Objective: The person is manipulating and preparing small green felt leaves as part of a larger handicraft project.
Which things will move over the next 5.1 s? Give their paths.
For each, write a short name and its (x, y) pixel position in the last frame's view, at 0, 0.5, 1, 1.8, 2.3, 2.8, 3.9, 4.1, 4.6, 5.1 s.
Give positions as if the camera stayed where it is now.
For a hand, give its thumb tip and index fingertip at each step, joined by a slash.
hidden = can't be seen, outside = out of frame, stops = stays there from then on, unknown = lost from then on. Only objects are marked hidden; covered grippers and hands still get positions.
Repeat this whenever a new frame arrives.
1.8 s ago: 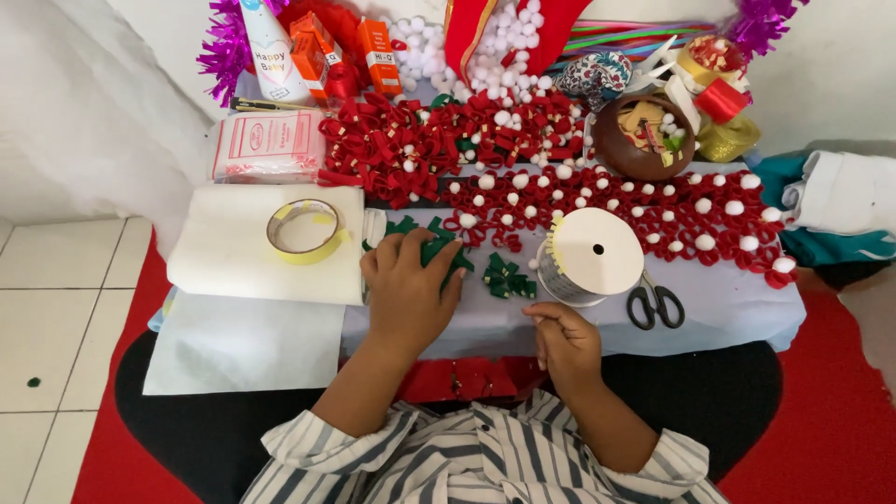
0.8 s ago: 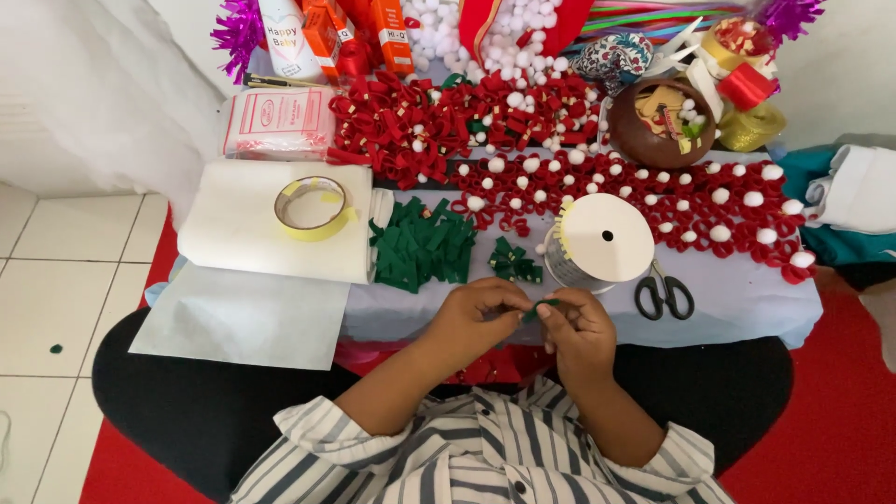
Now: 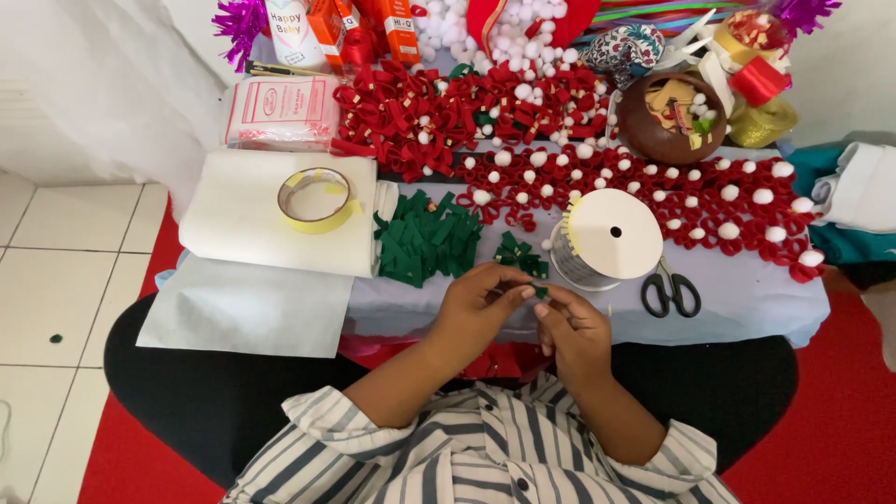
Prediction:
tiny yellow tape piece: hidden hidden hidden hidden hidden (590, 241) (540, 291) (538, 291) stops
left hand: (529, 289)/(530, 282) (532, 293)/(527, 292) (530, 294)/(534, 288) (518, 303)/(525, 300) (516, 298)/(523, 297) (516, 294)/(523, 293) stops
right hand: (541, 307)/(536, 288) (549, 298)/(543, 292) (549, 298)/(543, 294) (567, 255)/(582, 242) (580, 249)/(582, 250) (601, 244)/(595, 244) (548, 290)/(539, 291) stops

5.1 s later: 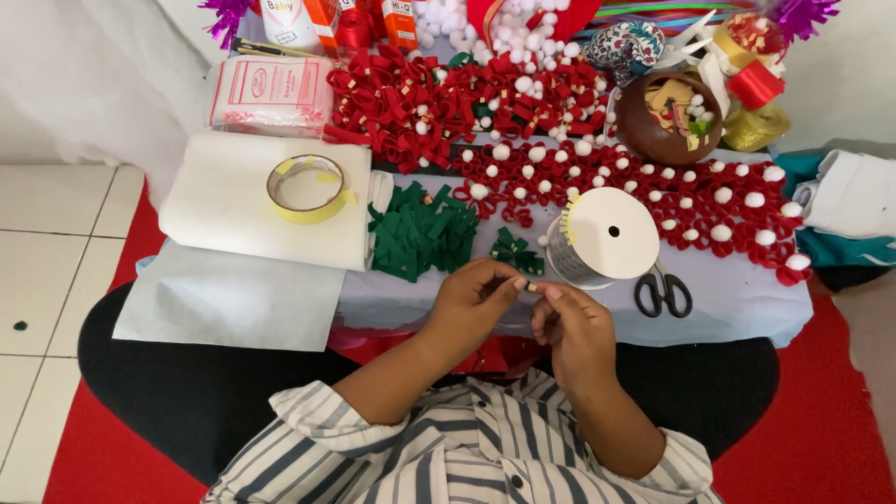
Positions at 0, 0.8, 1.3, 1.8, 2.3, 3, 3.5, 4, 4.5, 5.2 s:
small green felt strip: (529, 286) (528, 292) (530, 296) (524, 295) (519, 291) (527, 296) (530, 293) (529, 290) (512, 242) hidden
left hand: (517, 279)/(523, 284) (520, 280)/(530, 270) (534, 287)/(540, 279) (525, 289)/(534, 278) (520, 298)/(527, 271) (521, 296)/(528, 271) (518, 295)/(525, 269) (517, 286)/(533, 274) (495, 249)/(515, 225) (444, 228)/(443, 222)
right hand: (549, 287)/(533, 288) (543, 279)/(538, 313) (540, 290)/(535, 290) (536, 292)/(538, 297) (532, 294)/(532, 292) (535, 302)/(533, 292) (535, 299)/(532, 286) (545, 300)/(531, 295) (524, 317)/(512, 314) (506, 330)/(501, 325)

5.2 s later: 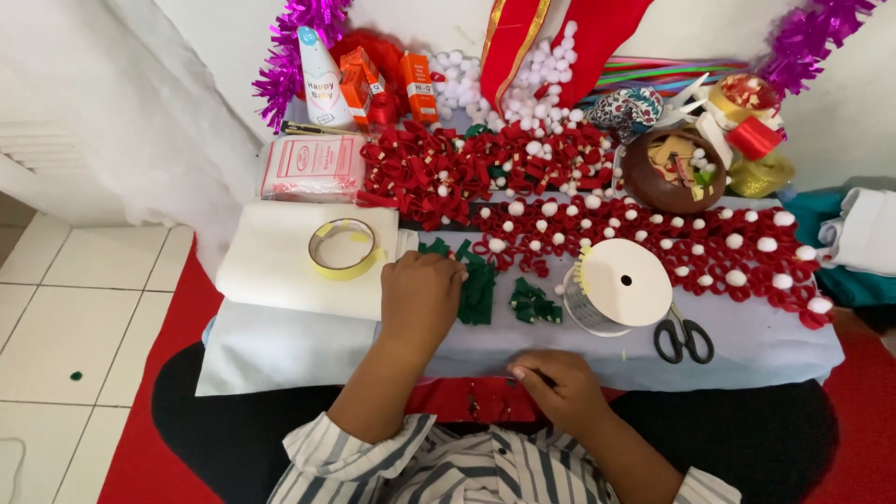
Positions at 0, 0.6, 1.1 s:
left hand: (458, 278)/(457, 273) (535, 319)/(541, 310) (534, 328)/(542, 319)
right hand: (519, 375)/(515, 371) (548, 315)/(546, 298) (550, 326)/(550, 318)

